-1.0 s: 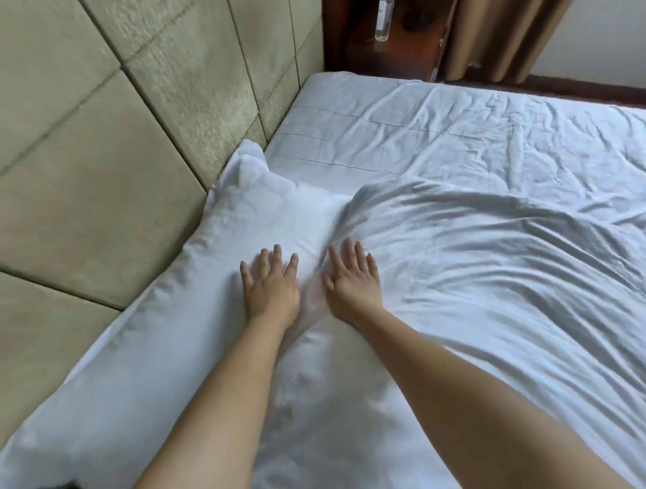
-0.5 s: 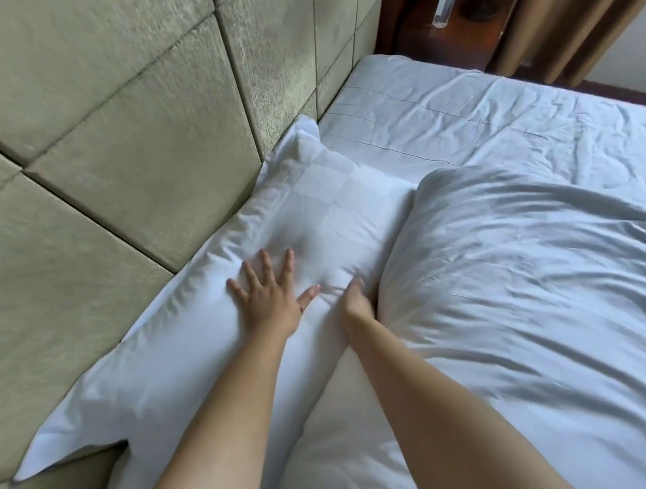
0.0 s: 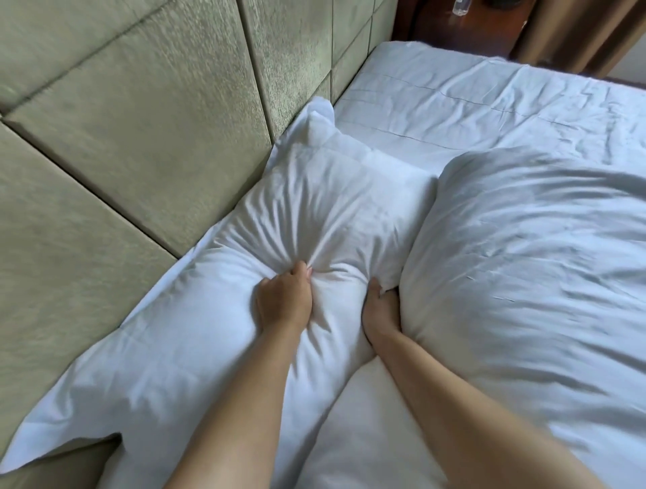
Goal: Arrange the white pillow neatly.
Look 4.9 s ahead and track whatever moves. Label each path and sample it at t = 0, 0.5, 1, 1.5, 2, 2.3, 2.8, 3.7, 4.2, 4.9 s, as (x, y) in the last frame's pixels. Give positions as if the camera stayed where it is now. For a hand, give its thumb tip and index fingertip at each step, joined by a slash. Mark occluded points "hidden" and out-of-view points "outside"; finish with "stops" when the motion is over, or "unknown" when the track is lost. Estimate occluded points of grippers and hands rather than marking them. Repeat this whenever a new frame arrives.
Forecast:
white checkered pillow: (262, 287) (253, 258) hidden outside outside outside hidden outside outside outside
left hand: (307, 286)/(294, 292) (201, 183)/(198, 207) unknown
right hand: (375, 277)/(392, 285) (331, 186)/(322, 229) unknown

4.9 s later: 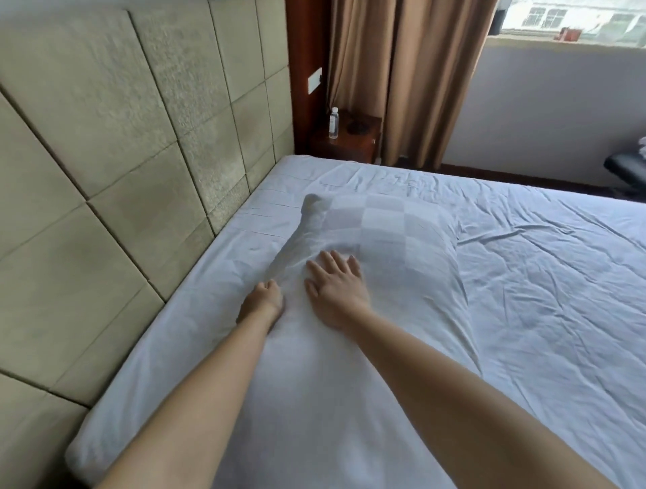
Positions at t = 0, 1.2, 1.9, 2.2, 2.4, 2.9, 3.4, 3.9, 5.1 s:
white checkered pillow: (353, 318) (346, 276) (346, 276) (346, 276) (346, 276) (346, 276) (270, 253) (240, 256) (220, 283)
plain white pillow: hidden (263, 314) (300, 344) (301, 343) (303, 348) (276, 325) (198, 319) (164, 287) (326, 297)
left hand: (269, 282)/(264, 289) (252, 304)/(245, 306) (259, 335)/(234, 318) (243, 324)/(228, 327) (240, 320)/(244, 340) (191, 301)/(199, 320) (144, 302)/(130, 312) (122, 280)/(126, 281) (174, 321)/(173, 304)
right hand: (307, 277)/(308, 256) (245, 279)/(257, 283) (264, 320)/(246, 306) (247, 314)/(256, 306) (244, 312)/(263, 305) (196, 289)/(217, 286) (144, 279)/(157, 274) (144, 255)/(146, 255) (196, 297)/(206, 268)

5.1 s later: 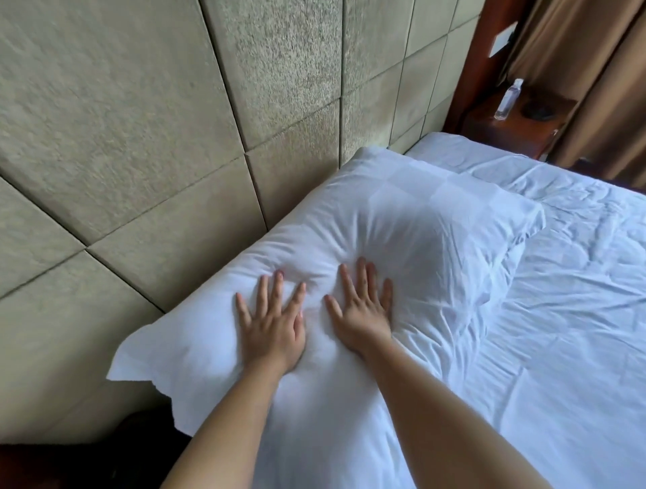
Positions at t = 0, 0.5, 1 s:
white checkered pillow: (348, 277) (352, 289) (373, 320)
left hand: (300, 314)/(301, 289) (308, 338)/(303, 307) outside
right hand: (328, 294)/(345, 261) (339, 331)/(348, 294) outside/(378, 481)

